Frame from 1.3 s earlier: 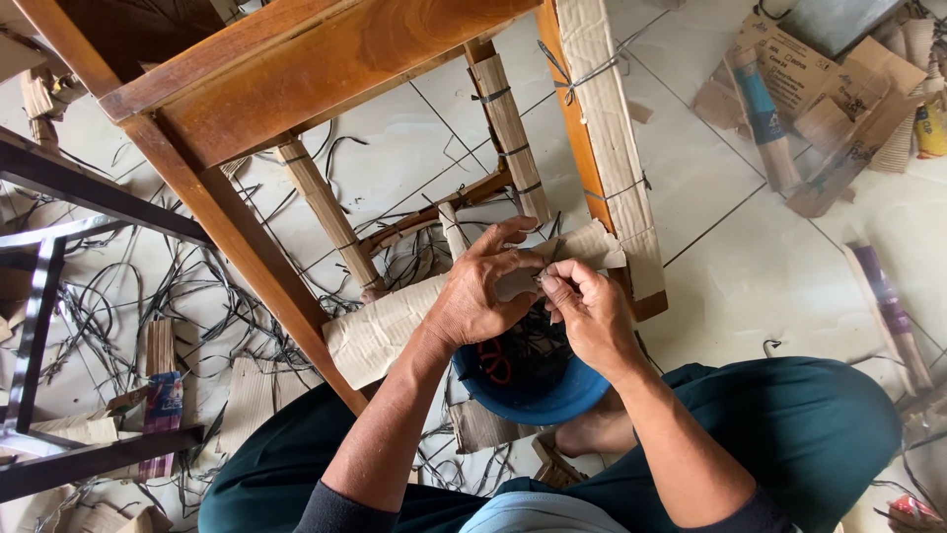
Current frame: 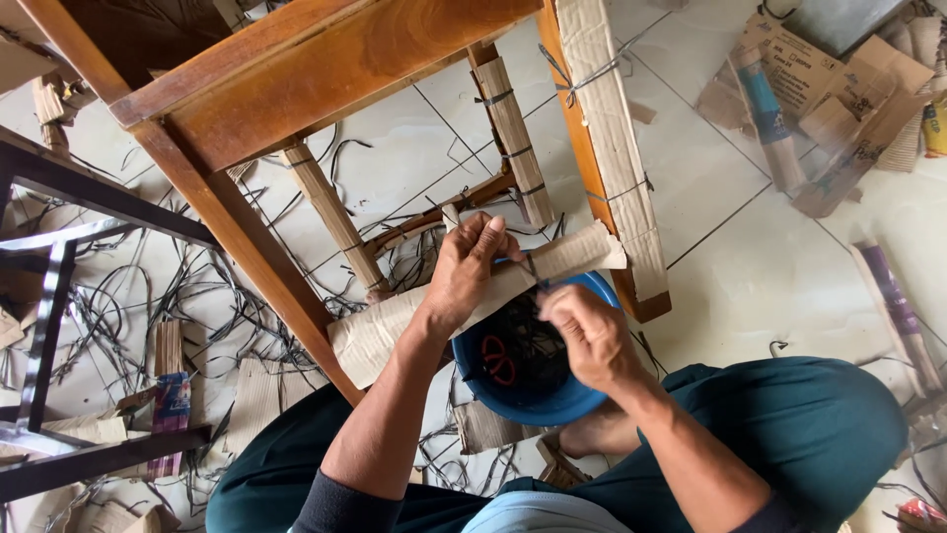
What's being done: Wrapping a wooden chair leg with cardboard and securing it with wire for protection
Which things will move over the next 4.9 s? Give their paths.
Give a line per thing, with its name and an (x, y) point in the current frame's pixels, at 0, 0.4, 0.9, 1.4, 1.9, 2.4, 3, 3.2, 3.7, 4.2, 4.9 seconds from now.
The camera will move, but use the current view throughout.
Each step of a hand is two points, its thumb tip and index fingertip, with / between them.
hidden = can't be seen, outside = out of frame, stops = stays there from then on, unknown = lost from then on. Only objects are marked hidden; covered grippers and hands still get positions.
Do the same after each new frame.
black wire tie: (530, 269) (532, 264) (537, 265) (541, 273) (554, 261) (550, 260) (542, 260) (541, 262) (539, 266) stops
left hand: (498, 215)/(502, 245) (490, 200)/(500, 227) (470, 262)/(475, 251) (536, 259)/(537, 258) (538, 271)/(542, 264) (543, 275)/(541, 270) (538, 268)/(537, 262) (539, 267)/(537, 260) (523, 283)/(526, 225) (525, 287)/(533, 270) (512, 266)/(511, 272)
right hand: (546, 307)/(547, 321) (555, 299)/(549, 324) (557, 295)/(547, 319) (557, 297)/(545, 319) (569, 304)/(563, 326) (564, 250)/(552, 256) (543, 278)/(555, 263) (541, 278)/(545, 271) (541, 278)/(539, 284) (539, 277)/(536, 280) (552, 287)/(550, 293)

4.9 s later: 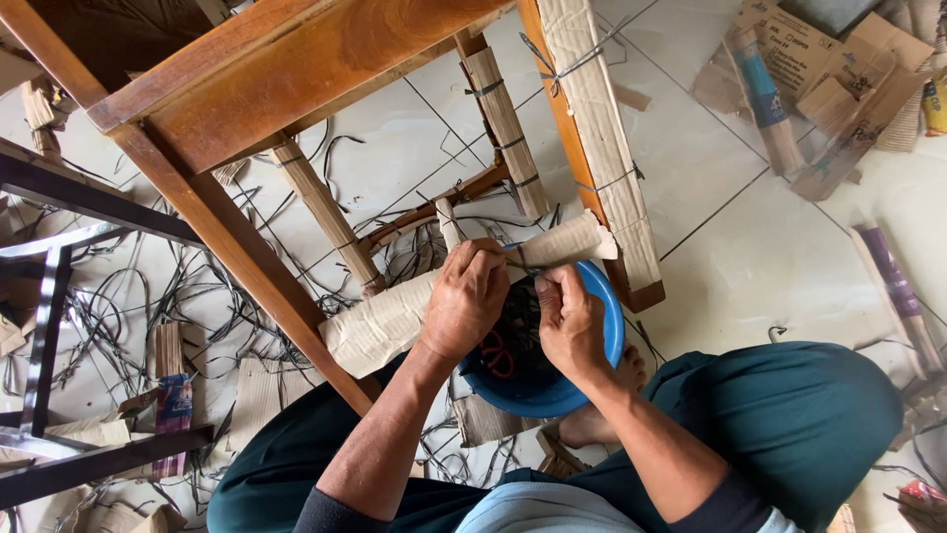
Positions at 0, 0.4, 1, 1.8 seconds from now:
wide pale cardboard wrap: (423, 303) (471, 284) (473, 275) (472, 263)
left hand: (501, 260)/(500, 266) (479, 291)/(465, 254) (398, 323)/(403, 291) (420, 315)/(412, 287)
right hand: (544, 281)/(542, 286) (546, 291)/(539, 291) (496, 325)/(490, 322) (451, 310)/(449, 288)

